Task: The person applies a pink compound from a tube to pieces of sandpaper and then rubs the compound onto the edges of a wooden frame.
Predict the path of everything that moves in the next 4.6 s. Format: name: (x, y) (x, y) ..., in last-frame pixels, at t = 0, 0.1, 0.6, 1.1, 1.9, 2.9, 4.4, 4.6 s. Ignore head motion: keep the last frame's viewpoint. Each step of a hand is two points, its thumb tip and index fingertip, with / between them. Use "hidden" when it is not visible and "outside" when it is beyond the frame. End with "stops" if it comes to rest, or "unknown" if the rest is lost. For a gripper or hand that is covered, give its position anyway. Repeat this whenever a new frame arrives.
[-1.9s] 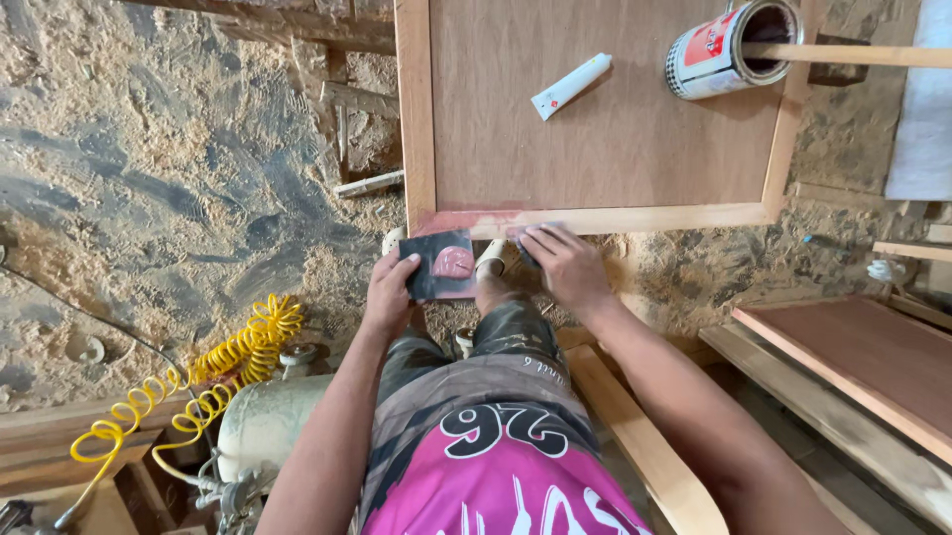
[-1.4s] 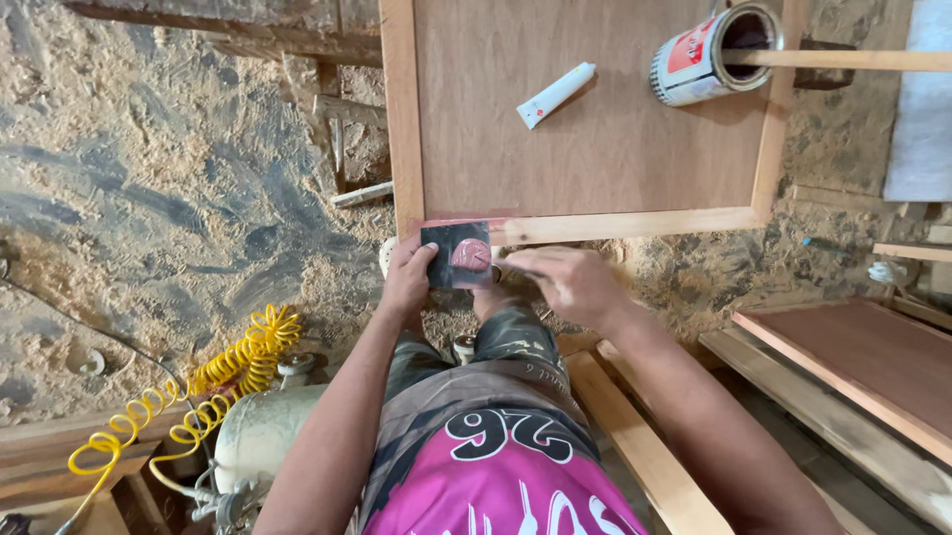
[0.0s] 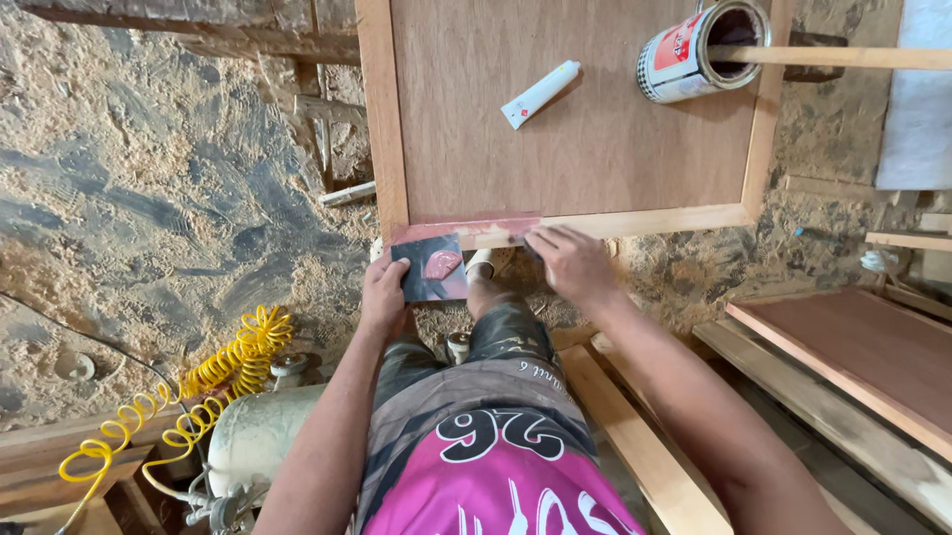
dark square plate with pink putty blob: (428, 267) (431, 271) (450, 269) (477, 261) (538, 255) (485, 288) (441, 306) (435, 308)
dark square scraper blade: (528, 238) (540, 232) (580, 231) (615, 234) (659, 231) (590, 222) (479, 233) (477, 242)
left hand: (405, 262)/(420, 254) (408, 264)/(422, 255) (425, 258)/(438, 256) (453, 252)/(464, 251) (518, 242)/(531, 240) (459, 281)/(470, 273) (416, 304)/(429, 294) (407, 304)/(419, 298)
right hand: (551, 245)/(526, 234) (562, 239)/(542, 222) (586, 232)/(563, 223) (623, 241)/(602, 229) (654, 236)/(643, 225) (605, 217)/(584, 208) (497, 239)/(480, 218) (493, 256)/(477, 237)

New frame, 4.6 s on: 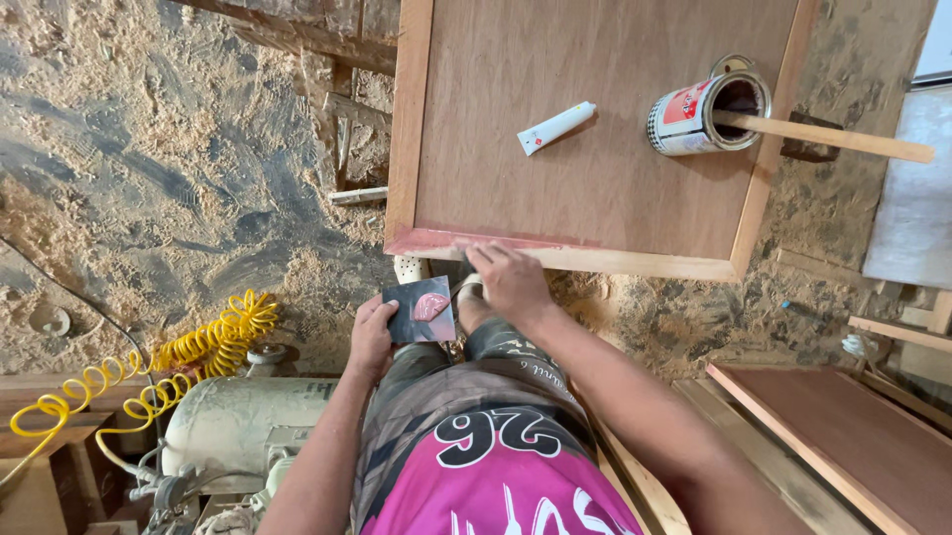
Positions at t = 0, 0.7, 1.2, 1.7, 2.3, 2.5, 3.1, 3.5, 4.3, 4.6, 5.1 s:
dark square plate with pink putty blob: (419, 311) (447, 303) (488, 301) (541, 296) (578, 286) (573, 289) (534, 291) (431, 279) (581, 267) (609, 305) (643, 275)
dark square scraper blade: (470, 251) (576, 261) (626, 264) (665, 278) (702, 280) (705, 273) (662, 244) (567, 237) (709, 281) (739, 270) (769, 263)
left hand: (393, 302)/(406, 298) (425, 290)/(440, 288) (465, 288)/(475, 292) (525, 279)/(534, 282) (559, 274)/(567, 278) (556, 274)/(562, 274) (515, 273)/(522, 270) (410, 270)/(418, 264) (570, 276)/(564, 258) (595, 324)/(598, 301) (626, 275)/(629, 270)
right hand: (483, 267)/(470, 246) (596, 267)/(568, 256) (635, 264)/(618, 253) (672, 286)/(660, 273) (694, 287)/(691, 278) (693, 290)/(696, 267) (653, 265)/(654, 244) (577, 253)/(567, 227) (708, 287)/(699, 270) (731, 269)/(726, 257) (784, 273)/(761, 255)

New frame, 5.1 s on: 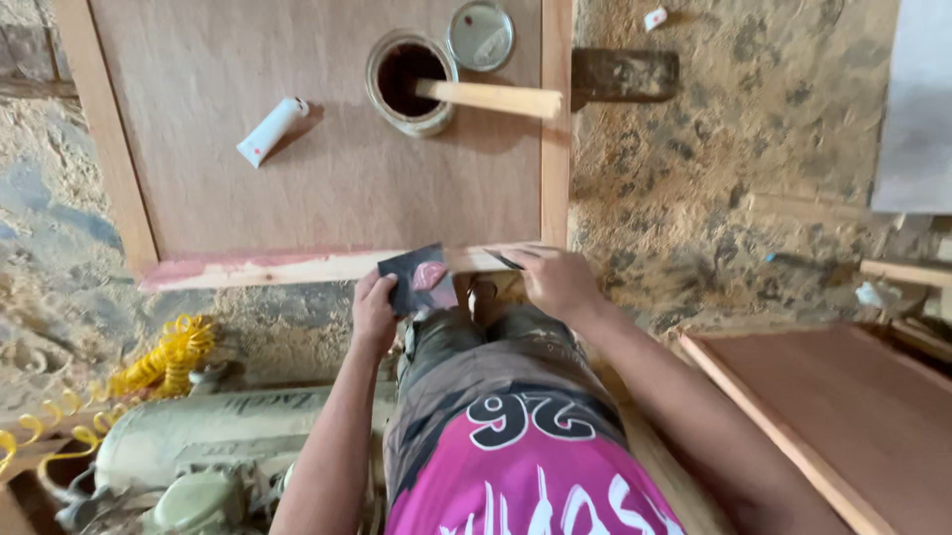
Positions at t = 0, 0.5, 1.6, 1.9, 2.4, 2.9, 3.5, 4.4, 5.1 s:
dark square plate with pink putty blob: (418, 281) (467, 263) (388, 280) (394, 283) (373, 307) (388, 292) (506, 248) (471, 314) (556, 344)
dark square scraper blade: (507, 259) (466, 276) (497, 265) (502, 271) (437, 268) (465, 257) (576, 210) (556, 262) (566, 243)
left hand: (391, 284)/(401, 277) (447, 257)/(454, 258) (363, 285)/(374, 272) (370, 284)/(383, 272) (345, 312)/(354, 300) (363, 295)/(373, 284) (477, 246)/(487, 235) (449, 338)/(446, 322) (544, 367)/(540, 356)
right hand: (527, 268)/(497, 250) (492, 285)/(466, 268) (514, 262)/(489, 252) (517, 277)/(497, 262) (448, 276)/(434, 257) (478, 267)/(464, 248) (608, 209)/(572, 200) (579, 240)/(553, 265) (594, 240)/(570, 254)

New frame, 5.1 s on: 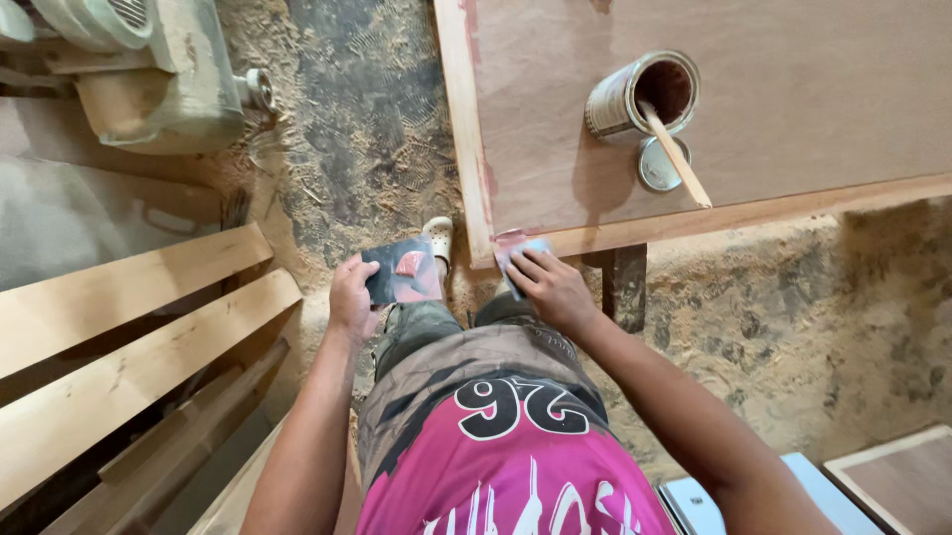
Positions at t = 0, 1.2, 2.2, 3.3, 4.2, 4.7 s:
dark square plate with pink putty blob: (402, 272) (409, 279) (416, 278) (424, 282) (449, 276) (435, 271)
dark square scraper blade: (521, 259) (534, 246) (517, 250) (519, 251) (559, 255) (542, 228)
left hand: (373, 263)/(385, 258) (382, 274)/(394, 268) (391, 270)/(402, 265) (398, 278)/(408, 275) (427, 262)/(440, 259) (411, 266)/(423, 264)
right hand: (527, 284)/(510, 265) (532, 267)/(516, 243) (522, 277)/(509, 253) (523, 273)/(506, 249) (573, 257)/(552, 245) (556, 239)/(535, 216)

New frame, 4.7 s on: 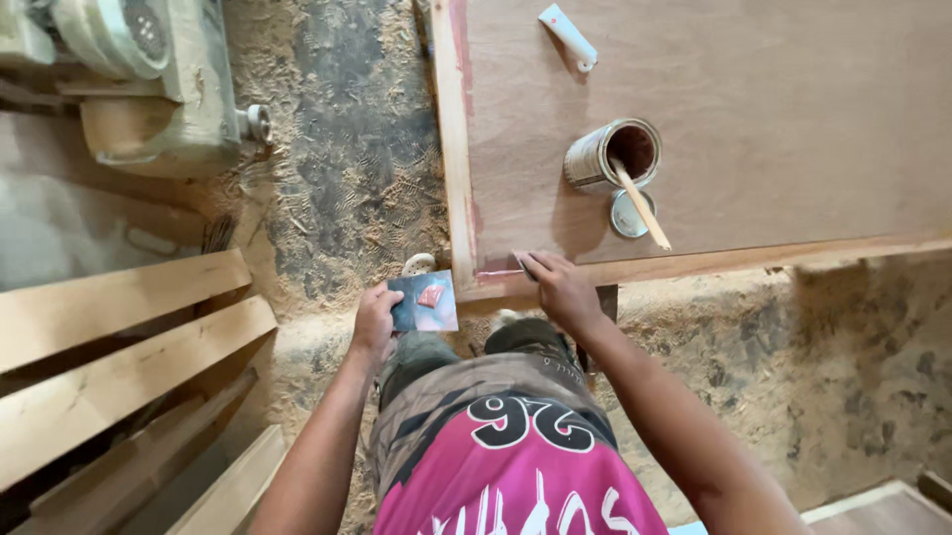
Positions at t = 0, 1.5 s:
dark square plate with pink putty blob: (422, 302) (579, 156)
dark square scraper blade: (525, 265) (757, 237)
left hand: (400, 296)/(412, 294) (567, 168)/(581, 160)
right hand: (538, 276)/(520, 253) (769, 244)/(752, 239)

